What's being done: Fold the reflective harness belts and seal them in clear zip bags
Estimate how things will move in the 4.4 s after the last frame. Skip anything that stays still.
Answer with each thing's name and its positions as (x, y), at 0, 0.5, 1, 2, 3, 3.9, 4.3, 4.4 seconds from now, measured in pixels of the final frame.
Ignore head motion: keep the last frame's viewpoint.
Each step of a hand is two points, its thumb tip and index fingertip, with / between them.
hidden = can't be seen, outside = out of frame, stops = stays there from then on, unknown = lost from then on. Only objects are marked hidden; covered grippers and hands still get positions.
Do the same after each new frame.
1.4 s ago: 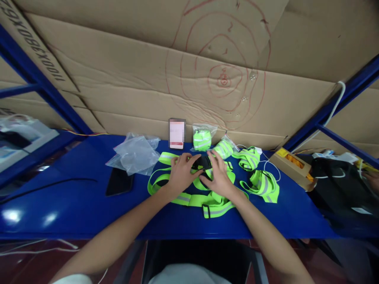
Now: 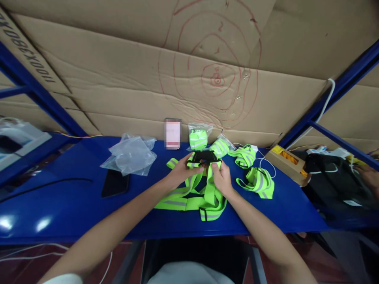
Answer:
neon green reflective harness belt: (200, 183) (199, 187) (197, 191) (203, 203) (201, 204) (198, 205) stops
left hand: (205, 170)/(204, 156) (205, 173)/(203, 162) (206, 174)/(205, 164) (212, 189)/(212, 178) (212, 196)/(216, 187) (208, 200)/(217, 196) (208, 203)/(216, 199) (208, 200)/(215, 195)
right hand: (212, 162)/(210, 165) (208, 164)/(201, 165) (203, 167)/(205, 144) (208, 159)/(207, 164) (204, 167)/(201, 160) (203, 175)/(202, 170) (206, 169)/(203, 165) (205, 169)/(201, 162)

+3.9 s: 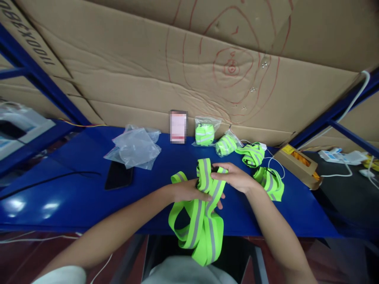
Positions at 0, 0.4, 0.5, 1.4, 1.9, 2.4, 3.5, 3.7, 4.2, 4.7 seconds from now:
neon green reflective harness belt: (204, 205) (204, 204) (203, 203) (211, 211) (227, 210) (218, 198) (223, 181) (222, 180) (214, 221) (206, 208)
left hand: (215, 201)/(224, 196) (216, 205)/(224, 199) (215, 201)/(222, 196) (210, 210)/(241, 207) (211, 225)/(230, 230) (210, 196)/(221, 177) (205, 197)/(216, 145) (233, 201)/(234, 175) (219, 232)/(228, 216) (220, 199)/(222, 199)
right hand: (210, 173)/(208, 167) (214, 167)/(209, 162) (213, 167)/(208, 159) (213, 184)/(209, 185) (244, 148)/(226, 153) unknown

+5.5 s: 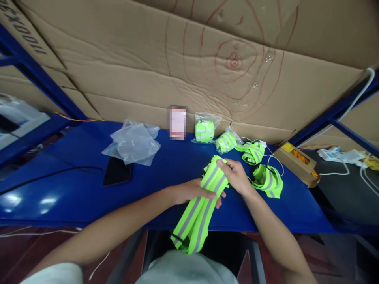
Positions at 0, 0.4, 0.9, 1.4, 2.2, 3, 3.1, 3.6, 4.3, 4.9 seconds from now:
neon green reflective harness belt: (204, 201) (202, 201) (198, 207) (204, 205) (202, 201) (196, 206) (196, 203) (199, 204) (215, 175) (213, 175)
left hand: (218, 197)/(225, 196) (218, 195)/(223, 195) (217, 194)/(219, 198) (218, 194)/(224, 190) (215, 206)/(221, 208) (214, 201)/(219, 204) (215, 197)/(220, 198) (215, 200)/(218, 195) (215, 186)/(218, 176) (209, 178)/(210, 173)
right hand: (218, 161)/(218, 171) (218, 161)/(213, 168) (204, 189)/(200, 167) (208, 175)/(207, 162) (214, 172)/(210, 174) (198, 191)/(199, 168) (199, 185)/(201, 167) (202, 187)/(201, 168) (224, 161)/(226, 153) (228, 160)/(226, 153)

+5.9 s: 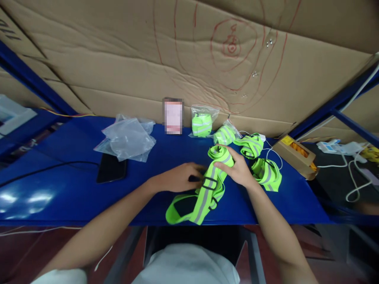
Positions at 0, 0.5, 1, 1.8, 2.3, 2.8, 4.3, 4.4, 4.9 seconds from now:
neon green reflective harness belt: (208, 183) (205, 190) (204, 190) (202, 186) (198, 187) (200, 185) (201, 185) (201, 185) (197, 184)
left hand: (205, 182)/(206, 183) (212, 191)/(217, 185) (214, 180)/(219, 184) (215, 189)/(217, 185) (212, 194)/(213, 190) (210, 193)/(213, 188) (214, 191)/(215, 194) (214, 192)/(216, 193) (210, 188)/(210, 185)
right hand: (215, 164)/(217, 147) (202, 172)/(205, 150) (204, 167)/(209, 151) (203, 169)/(209, 151) (210, 163)/(211, 161) (211, 161)/(212, 163) (211, 160)/(211, 157) (211, 163)/(207, 160) (198, 176)/(198, 164)

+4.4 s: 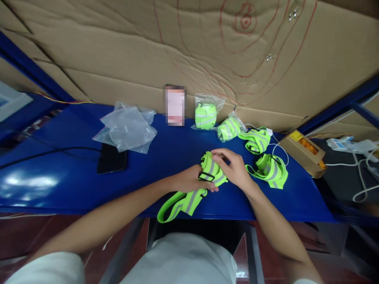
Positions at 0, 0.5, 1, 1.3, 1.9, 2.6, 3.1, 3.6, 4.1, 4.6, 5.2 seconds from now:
neon green reflective harness belt: (203, 180) (199, 179) (210, 170) (213, 170) (219, 154) (210, 161) (204, 159) (203, 154) (200, 150) (192, 148) (187, 137)
clear zip bag: hidden hidden hidden hidden hidden hidden hidden hidden (125, 124) (225, 134) (224, 149)
left hand: (217, 188)/(218, 188) (212, 184)/(212, 181) (214, 191)/(211, 188) (214, 183)/(212, 188) (207, 159)/(203, 145) (209, 165)/(214, 150) (206, 155)/(207, 151) (199, 153)/(202, 148) (198, 151)/(199, 151) (196, 142)/(196, 138) (189, 134)/(187, 128)
right hand: (214, 158)/(210, 154) (199, 171)/(201, 158) (211, 162)/(213, 164) (217, 157)/(212, 160) (221, 150)/(220, 151) (220, 151)/(211, 146) (214, 153)/(207, 145) (169, 147)/(165, 142) (137, 139)/(133, 139) (247, 135)/(239, 136) (206, 161)/(208, 157)

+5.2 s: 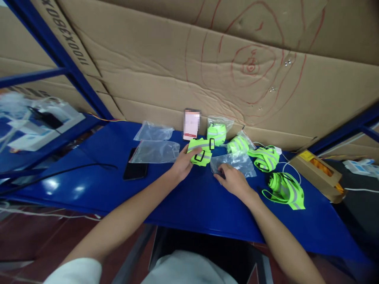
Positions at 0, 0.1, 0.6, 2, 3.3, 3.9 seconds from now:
neon green reflective harness belt: (200, 152) (202, 154) (211, 169) (212, 174) (214, 175) (211, 168)
clear zip bag: (233, 165) (233, 167) (232, 153) (225, 151) (227, 149) (219, 145)
left hand: (203, 149)/(200, 144) (205, 152)/(203, 145) (212, 167)/(211, 158) (218, 176)/(215, 160) (219, 175)/(217, 163) (216, 166)/(209, 159)
right hand: (216, 175)/(218, 172) (217, 174)/(218, 172) (227, 164)/(223, 161) (226, 165)/(218, 160) (227, 163)/(222, 162) (230, 166)/(224, 162)

